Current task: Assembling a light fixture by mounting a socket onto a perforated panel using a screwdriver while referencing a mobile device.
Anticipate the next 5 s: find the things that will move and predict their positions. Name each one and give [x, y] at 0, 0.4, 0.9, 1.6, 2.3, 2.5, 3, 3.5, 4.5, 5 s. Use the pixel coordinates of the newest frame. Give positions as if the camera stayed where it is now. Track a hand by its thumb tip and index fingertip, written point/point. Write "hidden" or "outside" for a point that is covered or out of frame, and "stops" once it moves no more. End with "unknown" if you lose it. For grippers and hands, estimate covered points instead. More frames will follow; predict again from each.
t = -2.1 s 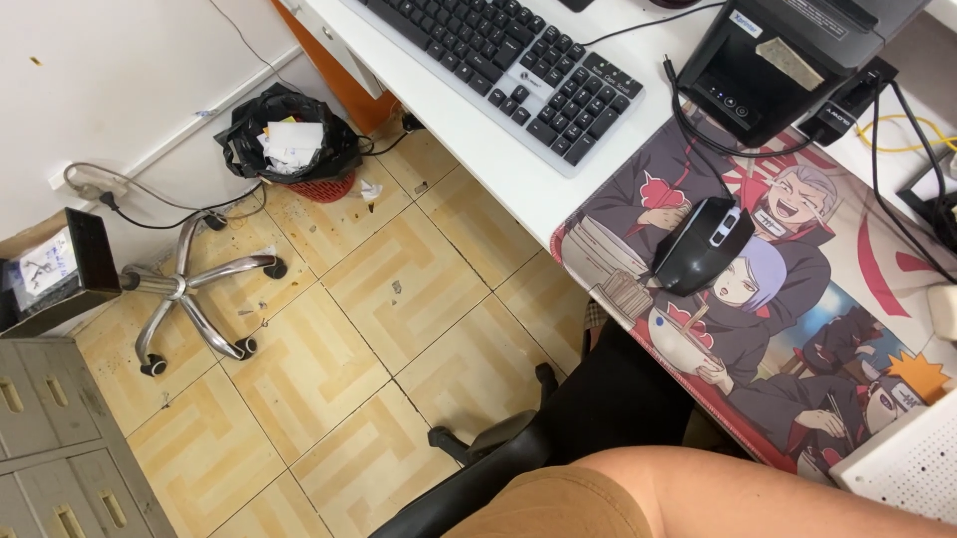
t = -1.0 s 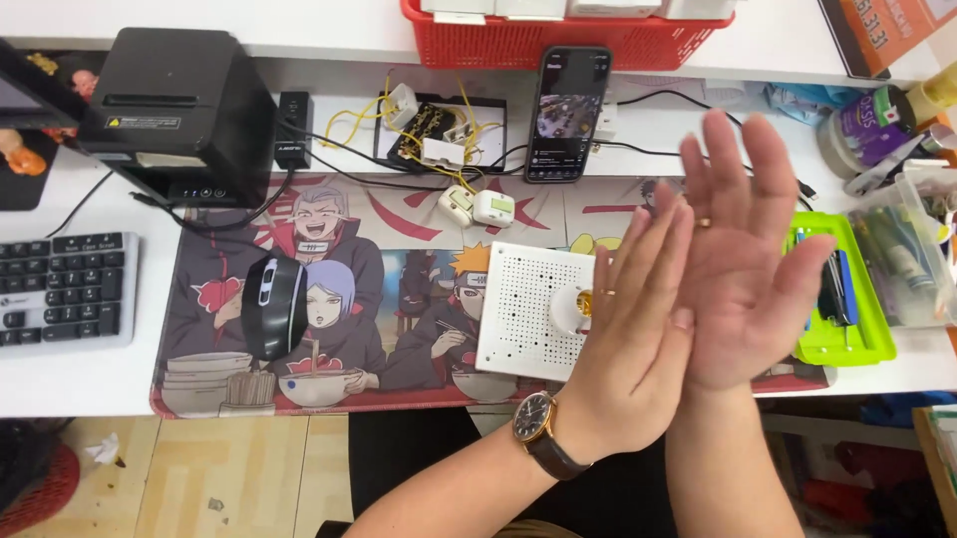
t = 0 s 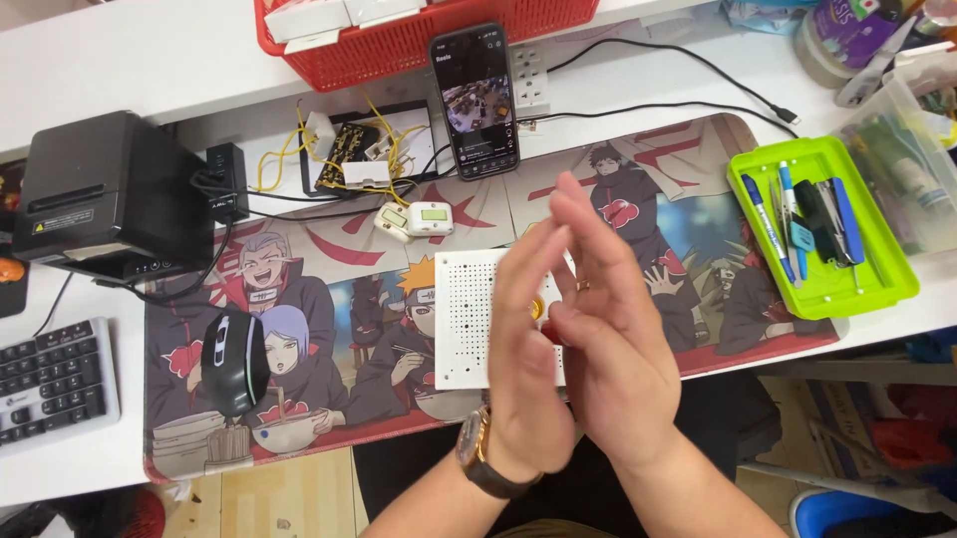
red-handled screwdriver: [546, 337] [541, 330] [515, 327] [522, 328] [527, 329] [546, 333] [589, 336] [619, 338] [599, 282] [574, 276]
white perforated panel: [501, 318] [501, 318] [501, 318] [501, 318] [501, 318] [501, 318] [501, 318] [541, 328] [544, 331] [545, 336]
white and brass bulb socket: [535, 308] [535, 308] [535, 308] [535, 308] [535, 308] [535, 308] [535, 308] [548, 327] [556, 330] [557, 332]
left hand: [499, 302]/[498, 233] [558, 309]/[498, 228] [448, 282]/[434, 175] [519, 267]/[497, 186] [467, 271]/[450, 167] [467, 209]/[471, 146] [476, 253]/[495, 167] [531, 363]/[514, 271] [557, 363]/[508, 272] [555, 369]/[507, 276]
right hand: [564, 316]/[564, 207] [674, 253]/[614, 146] [553, 283]/[477, 175] [522, 270]/[529, 157] [609, 262]/[546, 153] [561, 303]/[563, 195] [667, 296]/[666, 208] [722, 344]/[723, 357] [611, 245]/[634, 248] [575, 289]/[600, 260]

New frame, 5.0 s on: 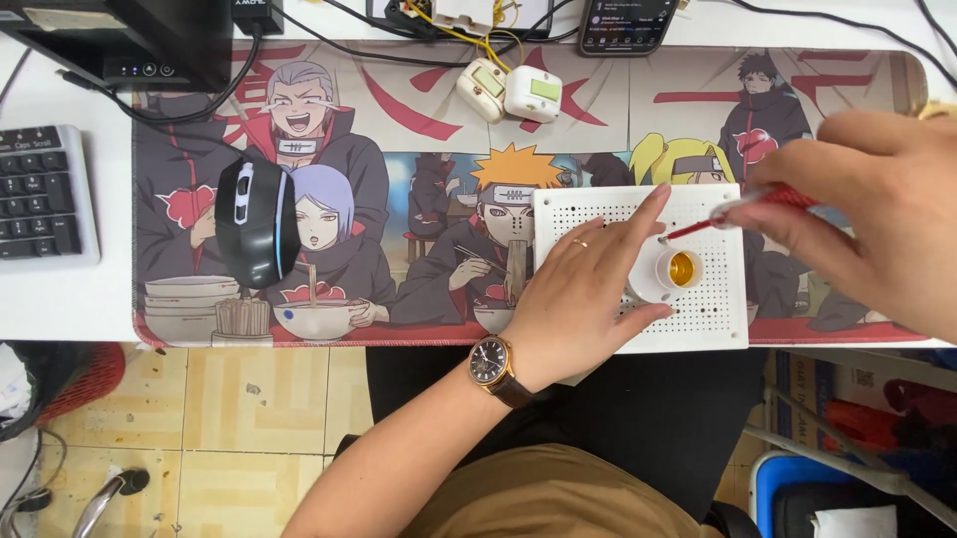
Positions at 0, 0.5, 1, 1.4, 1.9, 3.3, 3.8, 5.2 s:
red-handled screwdriver: [736, 211] [726, 226] [729, 242] [714, 248] [700, 243] [688, 237] [692, 241] outside
white perforated panel: [641, 271] [634, 263] [631, 265] [639, 272] [654, 271] [651, 273] [645, 261] [662, 248]
left hand: [668, 312]/[661, 191] [666, 310]/[655, 190] [666, 313]/[648, 188] [669, 310]/[654, 202] [676, 304]/[658, 230] [645, 275]/[665, 227] [644, 273]/[661, 221] [665, 305]/[683, 230]
right hand: [736, 226]/[778, 197] [749, 247]/[751, 205] [798, 232]/[759, 212] [739, 259]/[812, 250] [823, 252]/[834, 284] [789, 233]/[789, 262] [721, 243]/[707, 206] [748, 20]/[751, 8]

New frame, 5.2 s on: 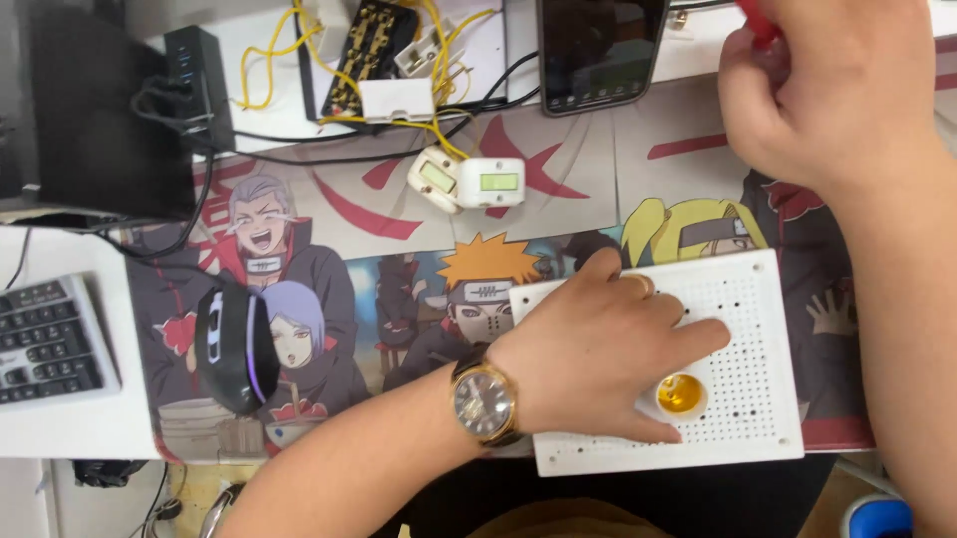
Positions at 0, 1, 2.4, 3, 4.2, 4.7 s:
red-handled screwdriver: [760, 22] [689, 128] [738, 121] [741, 102] [674, 152] [677, 136]
white perforated panel: [658, 366] [649, 331] [649, 331] [650, 331] [664, 344] [657, 308]
white and brass bulb socket: [677, 393] [669, 366] [672, 367] [673, 368] [685, 391] [682, 337]
left hand: [669, 432]/[684, 344] [644, 380]/[661, 315] [650, 389]/[666, 308] [649, 392]/[667, 309] [649, 412]/[675, 317] [656, 361]/[679, 289]
right hand: [761, 49]/[762, 36] [733, 107]/[631, 44] [790, 70]/[672, 35] [792, 65]/outside [725, 114]/[613, 72] [697, 110]/[625, 47]

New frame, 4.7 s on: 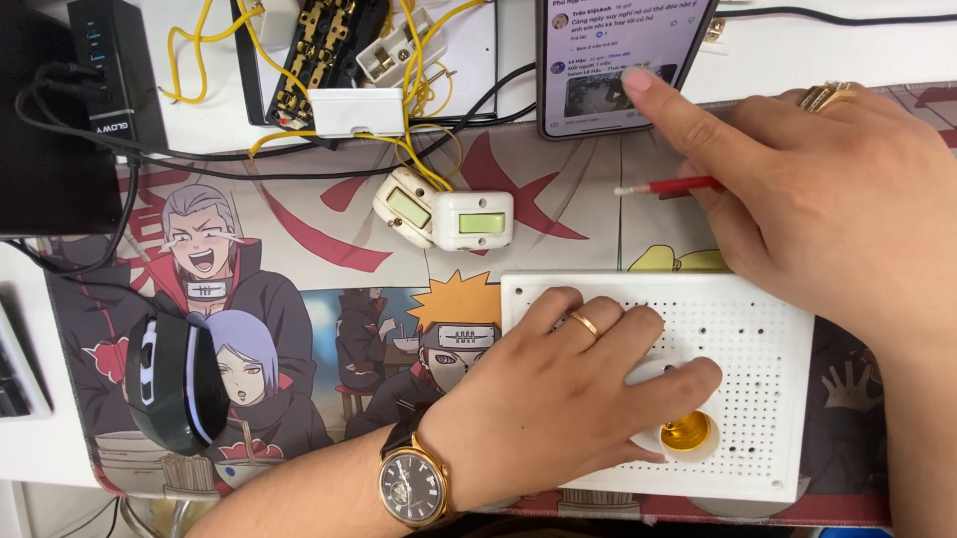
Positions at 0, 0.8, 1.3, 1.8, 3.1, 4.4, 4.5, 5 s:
red-handled screwdriver: [695, 184] [695, 177] [692, 182] [684, 172] [664, 198] [678, 216] stops
white perforated panel: [655, 386] [654, 384] [618, 397] [615, 400] [622, 399] [624, 407] stops
white and brass bulb socket: [680, 426] [680, 428] [636, 445] [634, 447] [639, 447] [644, 455] stops
left hand: [647, 437]/[684, 382] [683, 435]/[688, 368] [622, 445]/[624, 405] [627, 443]/[625, 404] [632, 438]/[630, 398] [662, 464]/[643, 404] stops
right hand: [722, 154]/[644, 72] [734, 154]/[649, 66] [741, 152]/[642, 74] [731, 146]/[636, 65] [721, 168]/[611, 101] [705, 199]/[621, 117] stops

